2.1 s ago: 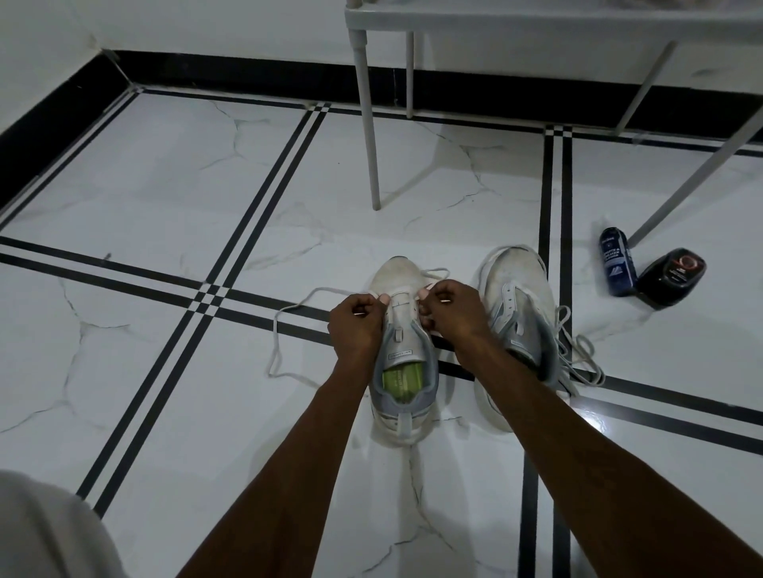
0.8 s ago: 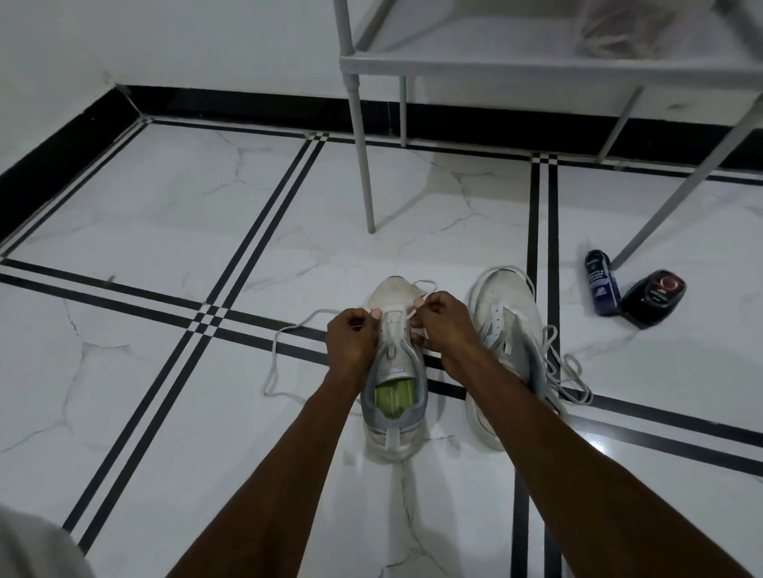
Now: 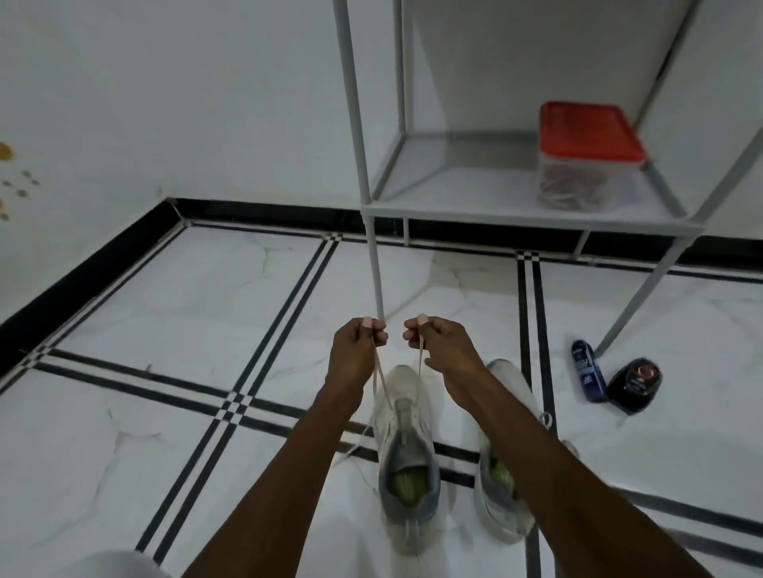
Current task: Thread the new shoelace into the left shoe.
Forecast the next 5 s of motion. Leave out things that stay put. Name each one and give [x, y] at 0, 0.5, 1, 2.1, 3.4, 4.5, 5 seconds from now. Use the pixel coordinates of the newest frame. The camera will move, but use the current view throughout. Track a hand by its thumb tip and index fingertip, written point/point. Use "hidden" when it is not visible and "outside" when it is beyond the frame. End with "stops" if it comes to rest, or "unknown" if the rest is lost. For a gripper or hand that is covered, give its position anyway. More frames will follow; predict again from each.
white shoelace: [384, 381] [413, 260] [414, 187] [389, 160] [377, 379] [390, 402] [396, 405]
left hand: [366, 321]/[385, 329] [362, 154]/[392, 165] [361, 35]/[385, 45] outside [381, 385]/[355, 378] [389, 412]/[395, 420] [394, 411]/[395, 413]
right hand: [423, 317]/[406, 327] [419, 142]/[396, 156] [418, 25]/[393, 43] outside [413, 399]/[413, 402] [414, 409]/[412, 413] [404, 405]/[404, 408]

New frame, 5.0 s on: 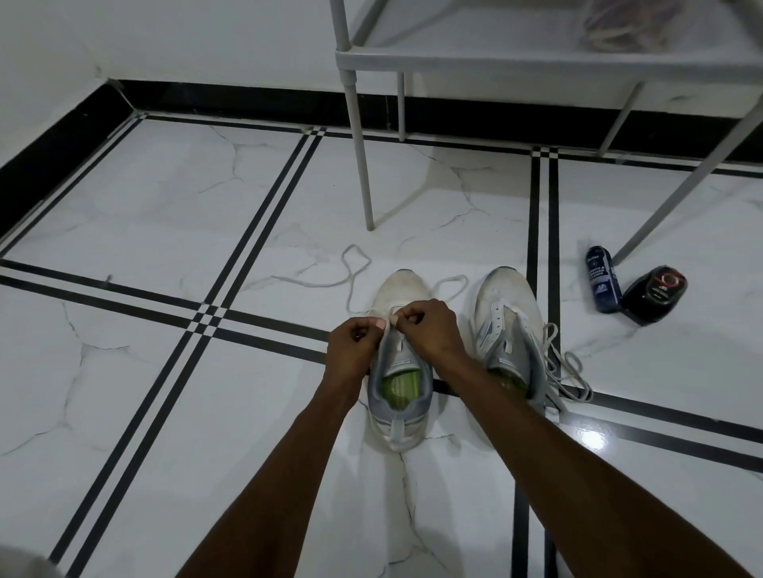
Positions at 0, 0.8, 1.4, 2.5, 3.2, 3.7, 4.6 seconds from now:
white shoelace: [384, 317] [366, 314] [363, 318] [366, 312] [347, 305] [355, 280] [352, 308]
left hand: [381, 324]/[383, 326] [360, 320]/[350, 312] [363, 318]/[359, 324] [367, 308]/[362, 316] [333, 285]/[332, 320] [320, 286]/[322, 318] [333, 284]/[334, 315]
right hand: [393, 317]/[393, 320] [391, 327]/[388, 335] [399, 328]/[395, 333] [405, 311]/[405, 317] [370, 304]/[363, 313] [400, 259]/[401, 234] [381, 300]/[366, 304]

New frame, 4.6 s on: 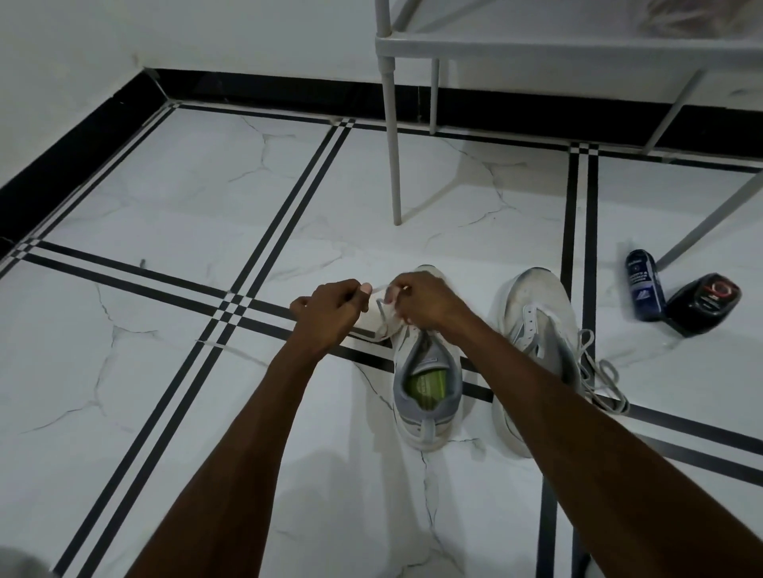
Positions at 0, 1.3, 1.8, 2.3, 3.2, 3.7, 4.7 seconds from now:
white shoelace: [379, 304] [384, 323] [417, 313] [424, 319] [424, 317] [441, 320] [428, 315]
left hand: [361, 279]/[361, 310] [393, 287]/[373, 284] [414, 315]/[419, 314] [430, 322]/[431, 326] [425, 313]/[411, 317] [427, 324]/[428, 339] [424, 328]/[423, 337]
right hand: [408, 297]/[392, 300] [426, 332]/[442, 310] [447, 322]/[443, 331] [452, 323]/[449, 330] [440, 319]/[438, 326] [475, 292]/[484, 269] [446, 314]/[442, 319]

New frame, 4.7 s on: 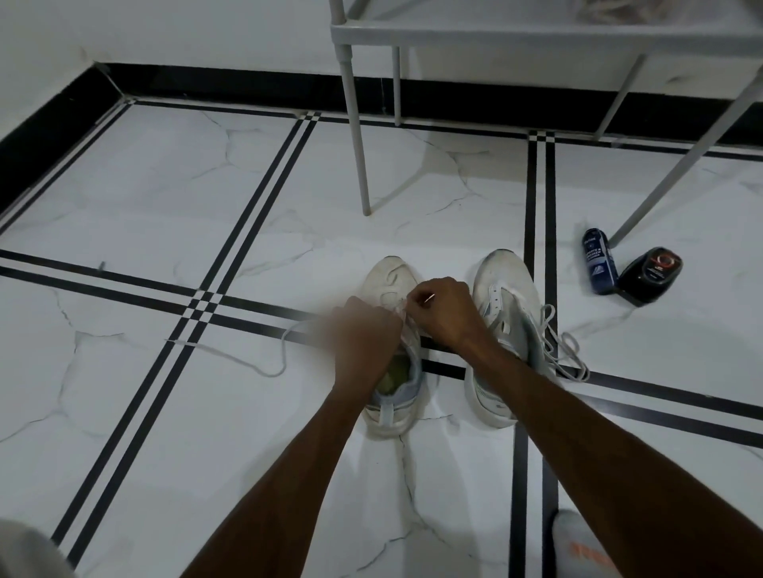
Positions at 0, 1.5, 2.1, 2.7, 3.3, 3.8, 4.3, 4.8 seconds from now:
white shoelace: [398, 298] [437, 251] [443, 249] [383, 300] [371, 308] [372, 303] [377, 299] [378, 299]
left hand: [394, 311]/[394, 320] [420, 255]/[429, 267] [419, 259]/[418, 267] [394, 329]/[379, 300] [369, 316]/[373, 314] [362, 302]/[377, 316] [359, 308]/[365, 313] [388, 302]/[379, 310]
right hand: [416, 296]/[412, 302] [470, 239]/[460, 239] [524, 190]/[507, 189] [397, 297]/[396, 297] [388, 308]/[387, 311] [381, 309]/[382, 310] [383, 311]/[401, 321] [388, 305]/[387, 311]

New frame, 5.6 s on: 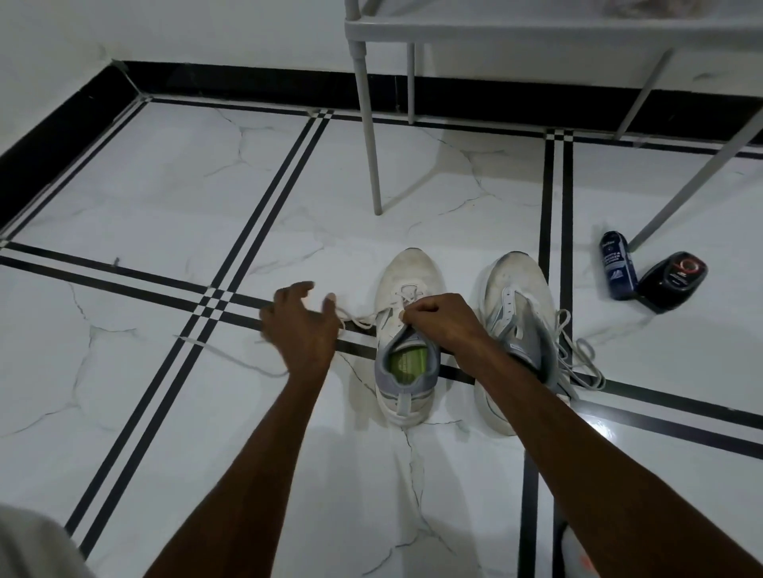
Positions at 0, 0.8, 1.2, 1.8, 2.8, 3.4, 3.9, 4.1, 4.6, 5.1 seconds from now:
white shoelace: [348, 317] [370, 310] [357, 317] [371, 288] [354, 319] [361, 308] [355, 302] [359, 299] [402, 296] [419, 301]
left hand: [331, 294]/[316, 289] [379, 304]/[367, 298] [342, 281]/[368, 314] [361, 269]/[356, 303] [345, 276]/[339, 310] [344, 276]/[340, 307] [342, 274]/[332, 280] [342, 265]/[335, 270] [403, 281]/[404, 292] [419, 304]/[416, 309]
right hand: [403, 315]/[399, 315] [402, 317]/[398, 316] [405, 316]/[400, 316] [378, 288]/[378, 278] [371, 270]/[363, 278] [359, 285]/[349, 265] [364, 290]/[360, 302] [376, 292]/[371, 273] [416, 316]/[426, 322] [449, 307]/[432, 307]

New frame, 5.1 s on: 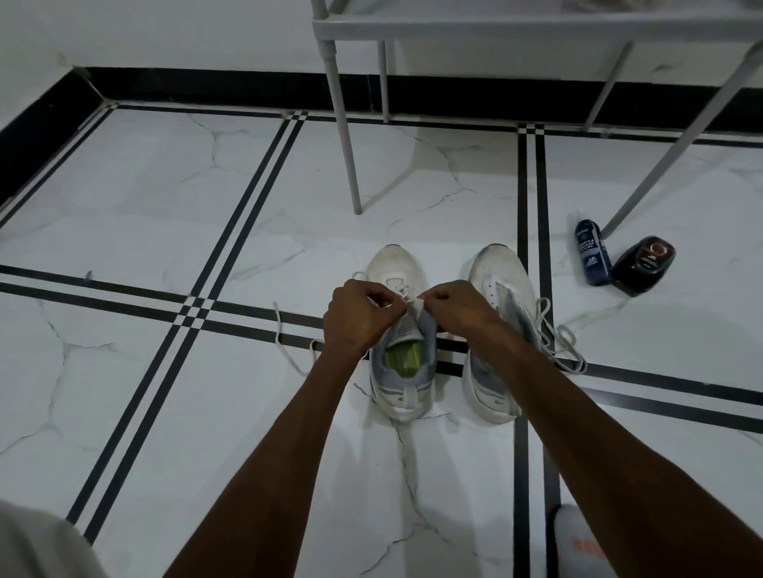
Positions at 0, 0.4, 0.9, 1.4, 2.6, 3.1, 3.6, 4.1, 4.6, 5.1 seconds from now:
white shoelace: [403, 298] [403, 301] [402, 297] [420, 287] [398, 292] [400, 293] [393, 293] [420, 279] [412, 248] [407, 275]
left hand: [403, 300]/[401, 305] [400, 306]/[397, 306] [399, 297]/[394, 299] [409, 309]/[402, 305] [406, 310]/[396, 327] [403, 311]/[390, 326] [401, 313]/[388, 325] [429, 282]/[423, 270] [376, 248]/[393, 246] [389, 252]/[386, 236]
right hand: [433, 302]/[417, 303] [429, 304]/[414, 304] [407, 298]/[410, 307] [459, 260]/[453, 262] [409, 295]/[404, 289] [407, 299]/[408, 287] [407, 303]/[402, 292] [422, 258]/[426, 267] [438, 251]/[445, 257] [432, 262]/[439, 268]

